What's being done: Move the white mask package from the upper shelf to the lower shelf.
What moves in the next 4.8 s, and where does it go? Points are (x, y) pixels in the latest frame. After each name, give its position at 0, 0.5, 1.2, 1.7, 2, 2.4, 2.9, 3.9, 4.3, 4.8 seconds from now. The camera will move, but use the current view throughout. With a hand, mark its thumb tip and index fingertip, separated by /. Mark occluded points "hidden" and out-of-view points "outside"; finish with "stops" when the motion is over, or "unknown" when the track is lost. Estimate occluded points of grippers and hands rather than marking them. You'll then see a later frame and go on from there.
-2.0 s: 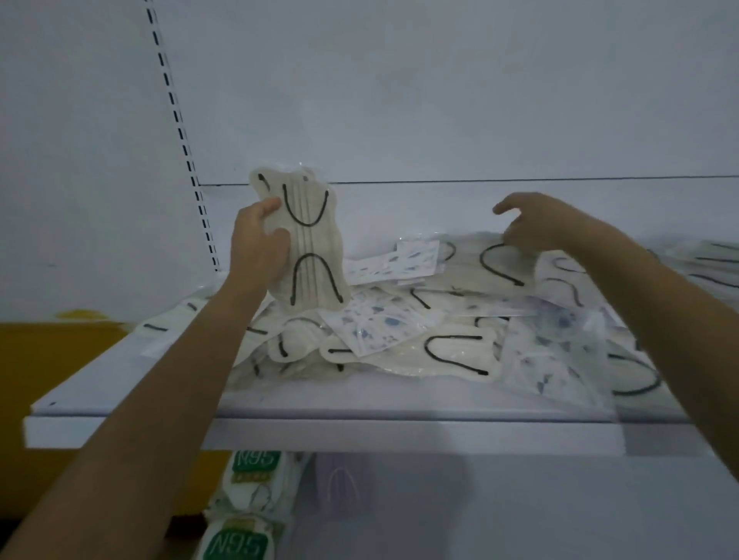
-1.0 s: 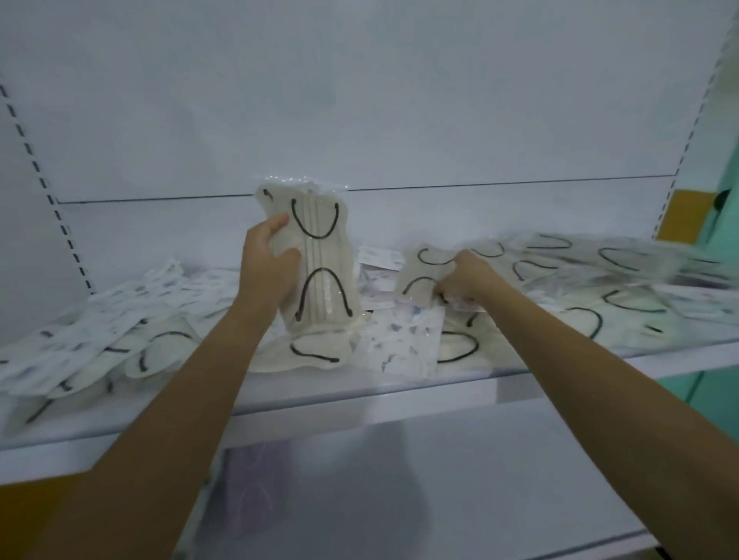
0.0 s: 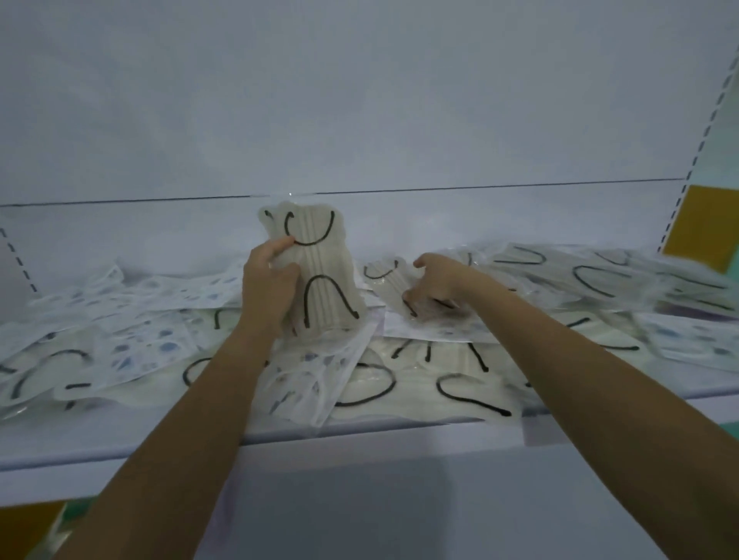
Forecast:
stack of white mask packages with black ear loops: (314, 268) (324, 254) (362, 248) (380, 251) (380, 261) (393, 265) (378, 264) (355, 266) (366, 281) (377, 286)
left hand: (293, 265)/(292, 236) (316, 229)/(314, 231) (354, 233)/(346, 216) (375, 253)/(343, 197) (373, 260)/(362, 230) (379, 233)/(387, 243) (371, 269)/(345, 226) (341, 248)/(312, 223) (351, 269)/(324, 231) (362, 274)/(342, 240)
right hand: (400, 295)/(415, 260) (362, 252)/(363, 222) (495, 248)/(486, 221) (472, 274)/(489, 249) (488, 269)/(473, 249) (453, 231)/(448, 209) (447, 300)/(451, 261) (419, 288)/(423, 260) (429, 286)/(442, 266) (413, 272)/(418, 247)

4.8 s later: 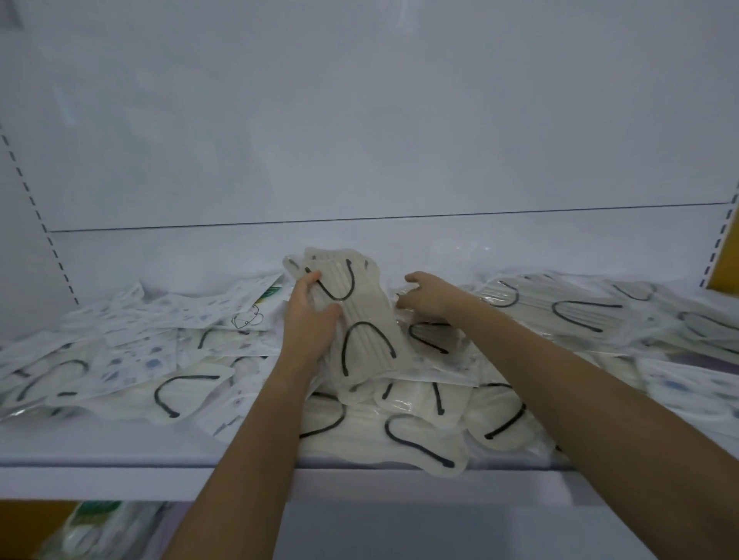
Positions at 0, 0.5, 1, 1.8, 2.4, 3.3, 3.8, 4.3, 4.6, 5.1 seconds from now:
stack of white mask packages with black ear loops: (351, 314) (346, 306) (331, 297) (353, 286) (358, 277) (307, 275) (288, 282) (287, 300) (287, 300) (271, 282)
left hand: (335, 302)/(320, 267) (329, 296)/(315, 261) (313, 292)/(302, 256) (348, 288)/(333, 265) (349, 275)/(337, 254) (299, 268)/(287, 246) (279, 278)/(230, 222) (274, 295)/(251, 243) (273, 296)/(267, 252) (262, 281)/(257, 246)
right hand: (396, 300)/(408, 274) (419, 316)/(447, 278) (431, 280)/(430, 247) (444, 260)/(449, 228) (510, 274)/(514, 246) (448, 312)/(470, 290) (425, 300)/(435, 283) (375, 304)/(396, 293) (374, 306)/(387, 303) (432, 233)/(449, 207)

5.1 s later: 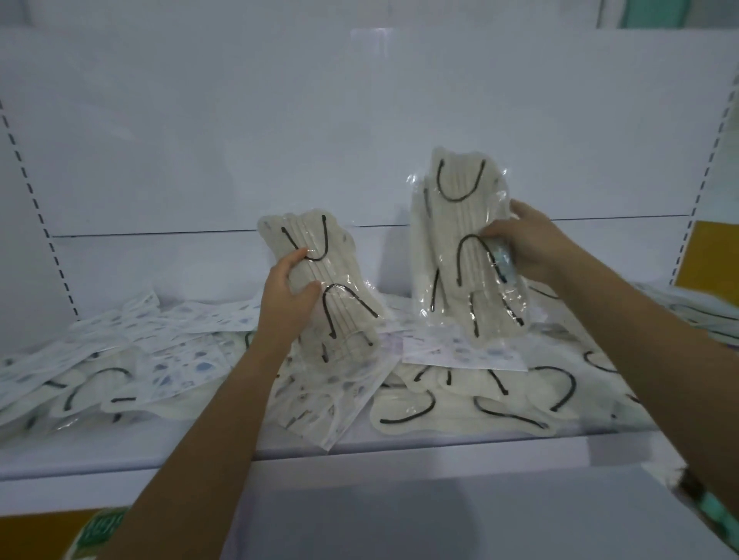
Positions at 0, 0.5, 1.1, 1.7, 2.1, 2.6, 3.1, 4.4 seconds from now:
stack of white mask packages with black ear loops: (324, 283) (374, 269) outside outside outside (276, 513) (275, 506) outside
left hand: (318, 281)/(309, 248) (356, 262)/(336, 231) outside/(106, 482) outside outside (285, 549)/(267, 524) outside/(273, 515) (515, 366)/(504, 330)
right hand: (477, 236)/(484, 214) (389, 258)/(408, 220) outside/(318, 453) outside outside (288, 526)/(290, 508) (298, 523)/(312, 494) (649, 338)/(629, 305)

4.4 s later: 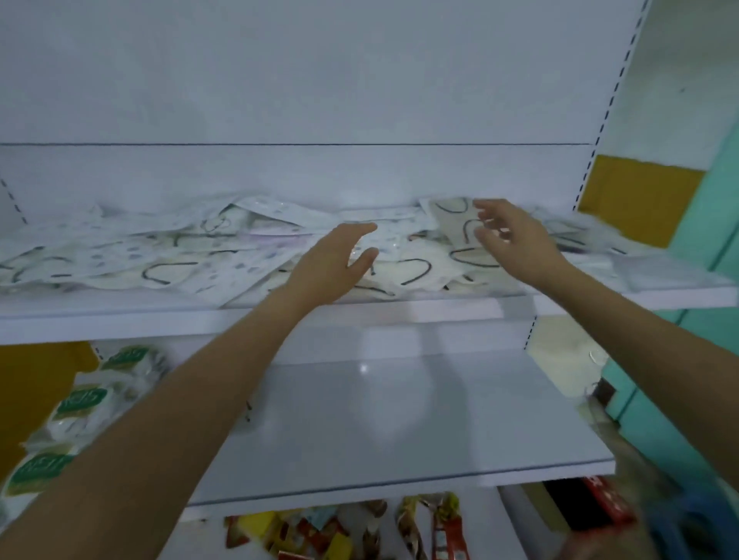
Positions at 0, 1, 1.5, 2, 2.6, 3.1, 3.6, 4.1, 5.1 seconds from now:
stack of white mask packages with black ear loops: (464, 231) (497, 170) (463, 219) (473, 197) (433, 190) (482, 184) (312, 304) (253, 501) (231, 386)
left hand: (374, 249)/(374, 224) (486, 172)/(479, 145) (471, 209)/(437, 196) (479, 182)/(468, 173) (433, 188)/(422, 159) (489, 166)/(474, 155) (298, 308)/(272, 274) outside/(238, 532) (187, 411)/(189, 402)
right hand: (475, 227)/(471, 204) (523, 159)/(527, 148) (538, 220)/(547, 210) (565, 172)/(559, 150) (541, 216)/(534, 190) (513, 172)/(513, 152) (352, 279)/(358, 220) (274, 519)/(271, 489) (240, 405)/(247, 384)

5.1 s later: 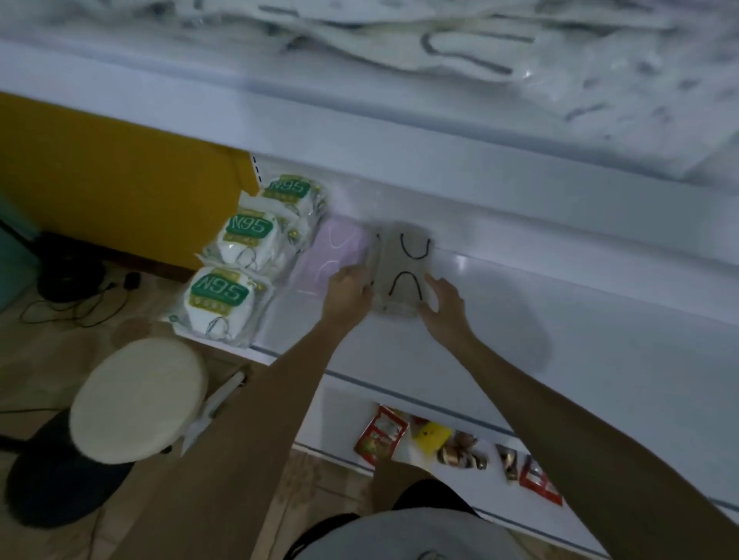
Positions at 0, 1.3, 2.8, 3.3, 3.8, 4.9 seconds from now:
purple mask packages: hidden (704, 29) outside (678, 70) (565, 71) (315, 413)
left hand: (361, 286)/(360, 273) (668, 20)/(654, 30) (722, 75)/outside (683, 82)/(679, 40) (546, 62)/(531, 66) (293, 457)/(306, 434)
right hand: (419, 299)/(427, 273) outside outside outside (645, 197)/(671, 3) (338, 479)/(336, 435)

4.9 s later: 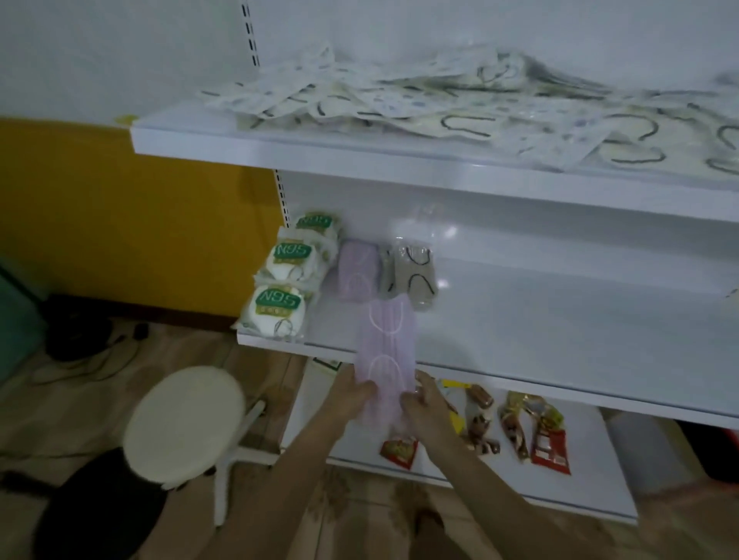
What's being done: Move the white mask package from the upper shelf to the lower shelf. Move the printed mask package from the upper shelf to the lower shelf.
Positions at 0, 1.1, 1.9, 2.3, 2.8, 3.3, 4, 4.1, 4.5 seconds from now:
purple mask packages: (386, 356) (359, 264) (361, 259) (361, 259) (361, 259) hidden hidden hidden hidden
printed mask packages: hidden hidden hidden hidden (596, 97) (596, 97) (599, 98) (580, 102) (587, 122)
left hand: (376, 386)/(380, 373) (359, 282)/(353, 273) (360, 271)/(363, 251) (388, 212)/(405, 197) (620, 74)/(624, 55) (562, 79)/(581, 51) (652, 42)/(635, 55) (614, 46)/(601, 41) (614, 71)/(603, 64)
right hand: (408, 400)/(399, 374) (415, 283)/(419, 273) (399, 294)/(401, 267) (440, 207)/(423, 185) (735, 109)/(710, 92) outside (667, 56)/(660, 74) (683, 54)/(676, 69) (657, 85)/(690, 54)

